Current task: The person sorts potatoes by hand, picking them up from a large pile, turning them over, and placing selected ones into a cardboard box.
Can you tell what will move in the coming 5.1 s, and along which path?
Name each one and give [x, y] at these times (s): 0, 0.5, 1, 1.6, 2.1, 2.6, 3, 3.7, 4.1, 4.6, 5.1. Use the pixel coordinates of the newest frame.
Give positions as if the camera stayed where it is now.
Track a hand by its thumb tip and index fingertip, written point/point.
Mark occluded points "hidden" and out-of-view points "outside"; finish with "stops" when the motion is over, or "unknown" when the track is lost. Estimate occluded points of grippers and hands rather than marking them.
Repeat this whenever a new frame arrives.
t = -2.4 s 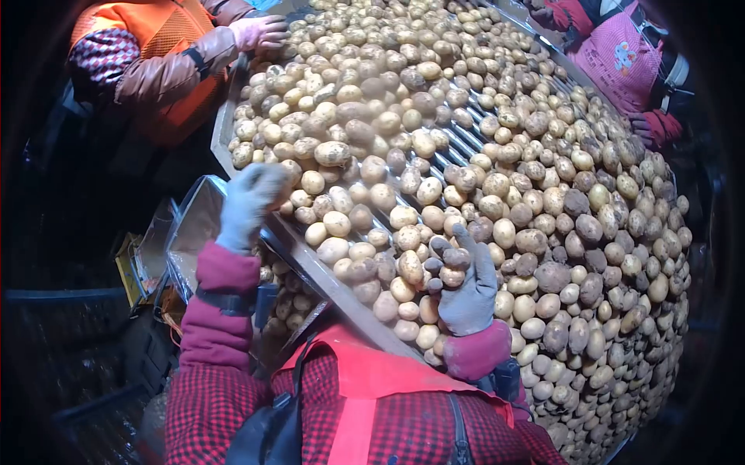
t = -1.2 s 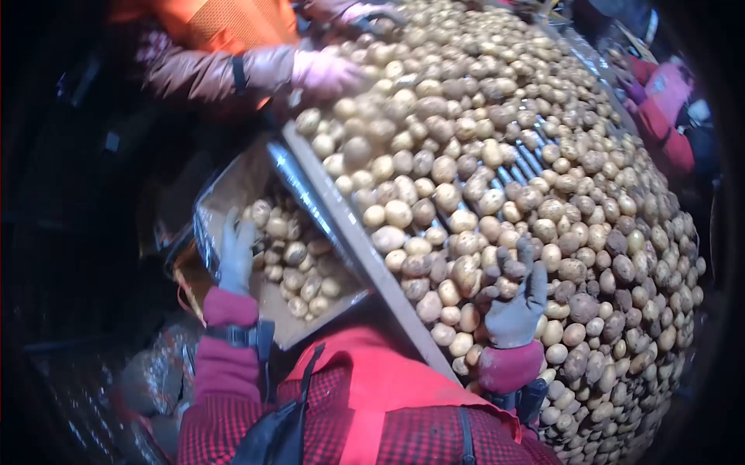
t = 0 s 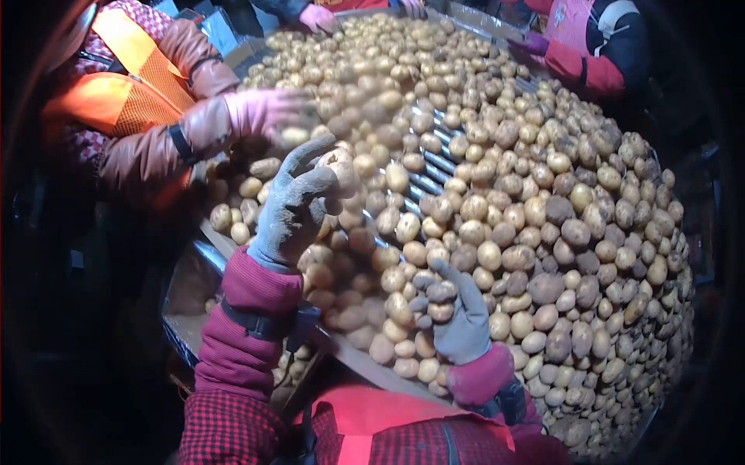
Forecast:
handful of small potatoes: [440, 301] [443, 304] [438, 309] [434, 307] [440, 309] [442, 310] [452, 302] [533, 309] [520, 304] [517, 306] [510, 305]
round pale potato: [338, 172] [423, 270] [393, 254] [240, 335] hidden hidden hidden hidden hidden hidden hidden
left hand: [329, 187]/[333, 147] [420, 300]/[433, 239] [397, 272]/[405, 247] [244, 337]/[233, 318] [233, 334]/[216, 312] [333, 328]/[334, 304] [346, 318]/[346, 290] [440, 357]/[459, 341] [376, 227]/[395, 204] [433, 217]/[453, 202] [468, 249]/[493, 228]
right hand: [430, 300]/[434, 262] [433, 307]/[438, 266] [444, 302]/[429, 272] [433, 311]/[431, 270] [443, 303]/[431, 270] [452, 295]/[428, 270] [466, 295]/[450, 264] [563, 294]/[543, 277] [548, 288]/[527, 267] [550, 289]/[523, 265] [545, 285]/[515, 271]

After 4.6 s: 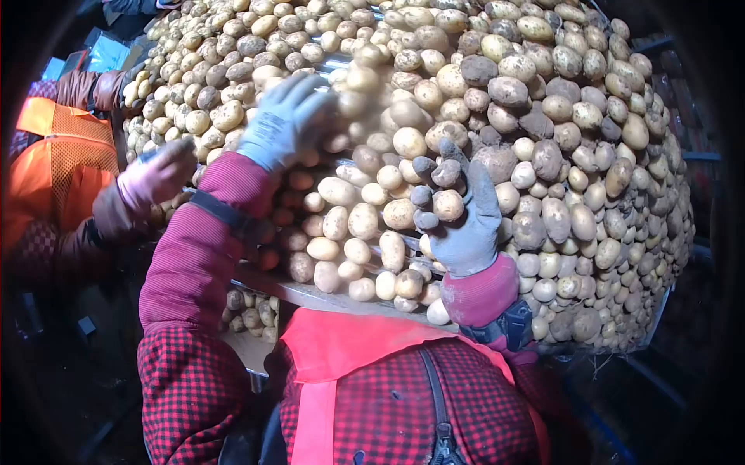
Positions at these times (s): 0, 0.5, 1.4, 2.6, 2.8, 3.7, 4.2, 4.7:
handful of small potatoes: [448, 194] [438, 195] [438, 195] [431, 197] [429, 197] [406, 203] [337, 212] [275, 236]
round tan potato: hidden hidden hidden [269, 163] [275, 161] [192, 272] [173, 343] [209, 386]
left hand: [328, 124]/[341, 100] [371, 144]/[390, 112] [351, 145]/[366, 122] [339, 215]/[337, 171] [278, 190]/[271, 152] [173, 277]/[207, 247] [173, 340]/[174, 324] [211, 383]/[208, 380]
right hand: [486, 164]/[441, 143] [478, 160]/[431, 153] [474, 162]/[430, 148] [476, 166]/[421, 151] [471, 165]/[418, 149] [442, 169]/[390, 154] [350, 186]/[312, 179] [275, 214]/[250, 211]

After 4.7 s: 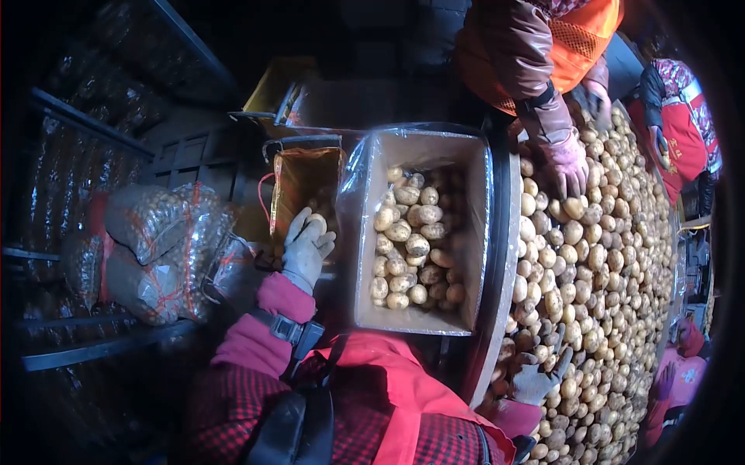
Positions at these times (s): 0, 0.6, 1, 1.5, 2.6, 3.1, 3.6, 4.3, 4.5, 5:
handful of small potatoes: [544, 346] [556, 393] [545, 437] [549, 451] [559, 446] [554, 447] [537, 434] [535, 433] [535, 437] [536, 446]
left hand: [315, 224]/[307, 210] [423, 168]/[423, 139] [527, 387]/[559, 386] [554, 418]/[574, 427] [557, 368]/[572, 370] [572, 358]/[585, 364] [554, 369]/[557, 368] [580, 416]/[592, 413] [583, 371]/[602, 362] [557, 361]/[575, 366]
right hand: [565, 354]/[562, 328] [577, 402]/[578, 374] [557, 451]/[568, 426] [559, 463]/[570, 443] [568, 458]/[581, 435] [564, 457]/[574, 435] [541, 433]/[554, 417] [547, 443]/[550, 420] [549, 443]/[556, 421] [550, 451]/[557, 431]

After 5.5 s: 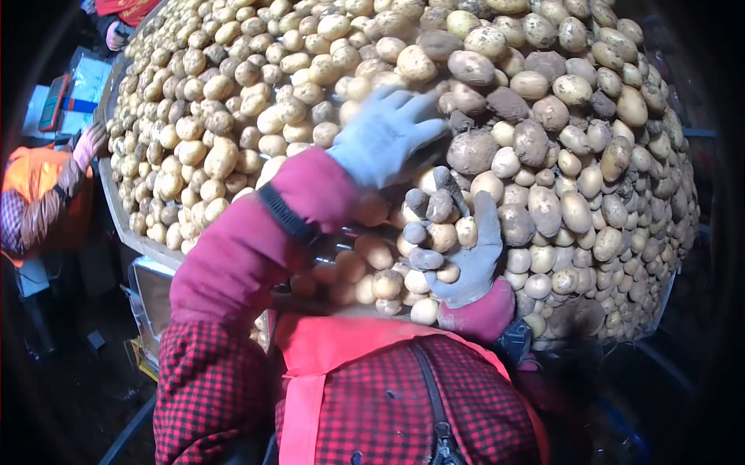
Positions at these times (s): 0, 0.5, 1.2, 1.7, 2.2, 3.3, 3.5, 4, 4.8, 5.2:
handful of small potatoes: [446, 230] [442, 228] [441, 227] [439, 227] [432, 234] [435, 231] [432, 239] [431, 232] [416, 195] [404, 192]
left hand: [430, 153]/[445, 131] [300, 150]/[306, 124] [332, 208]/[339, 190] [391, 141]/[405, 124] [388, 141]/[390, 136] [419, 226]/[450, 176] [376, 161]/[393, 131] [382, 177]/[384, 163] outside [374, 21]/[364, 17]
right hand: [486, 196]/[436, 178] [477, 194]/[433, 180] [476, 193]/[430, 177] [469, 195]/[437, 177] [445, 186]/[399, 192] [457, 203]/[411, 197] [471, 201]/[420, 186] [471, 196]/[423, 181] [460, 156]/[399, 163] [438, 161]/[387, 172]

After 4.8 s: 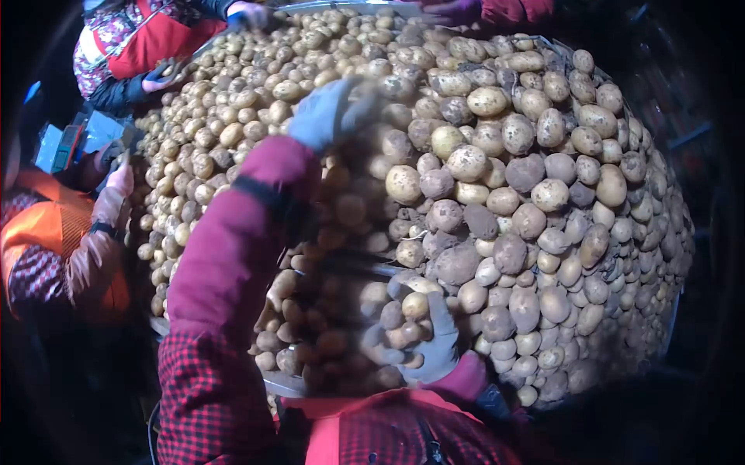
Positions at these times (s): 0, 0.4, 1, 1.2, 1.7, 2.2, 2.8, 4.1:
left hand: [374, 103]/[360, 79] [365, 136]/[356, 128] [262, 259]/[257, 227] [245, 271]/[243, 238] [268, 278]/[285, 255] [288, 259]/[299, 228] [386, 100]/[406, 86] [356, 102]/[356, 93]
right hand: [441, 285]/[390, 294] [423, 289]/[382, 297] [431, 294]/[390, 294] [421, 285]/[364, 279] [423, 288]/[370, 287] [424, 292]/[383, 291] [405, 294]/[370, 298] [412, 295]/[374, 290]

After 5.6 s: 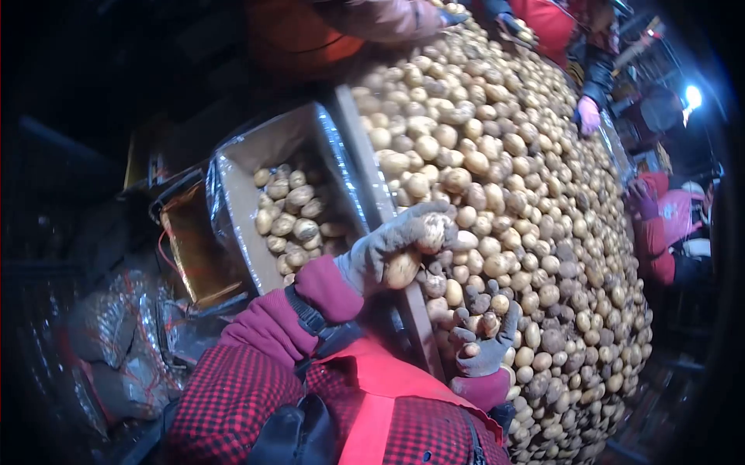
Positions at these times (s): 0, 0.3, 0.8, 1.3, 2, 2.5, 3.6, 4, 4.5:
handful of small potatoes: [488, 317] [451, 303] [400, 319] [394, 329] [415, 319] [442, 294] [278, 222] hidden hidden
blemished pale potato: [432, 232] [352, 240] [295, 277] [246, 278] hidden hidden hidden hidden hidden
oval yellow potato: [400, 269] [332, 280] [289, 314] [258, 311] [209, 266] hidden hidden hidden hidden
left hand: [424, 226]/[449, 205] [327, 235]/[367, 212] [267, 270]/[304, 255] [217, 282]/[252, 263] [194, 250]/[192, 247] [263, 256]/[250, 234] [264, 267]/[252, 243] [260, 266]/[247, 240] [271, 266]/[256, 239]
right hand: [516, 308]/[494, 284] [483, 296]/[464, 266] [427, 291]/[386, 291] [421, 306]/[383, 300] [449, 294]/[406, 287] [470, 287]/[440, 265] [283, 187]/[261, 192] [246, 144]/[241, 151] [439, 245]/[418, 235]

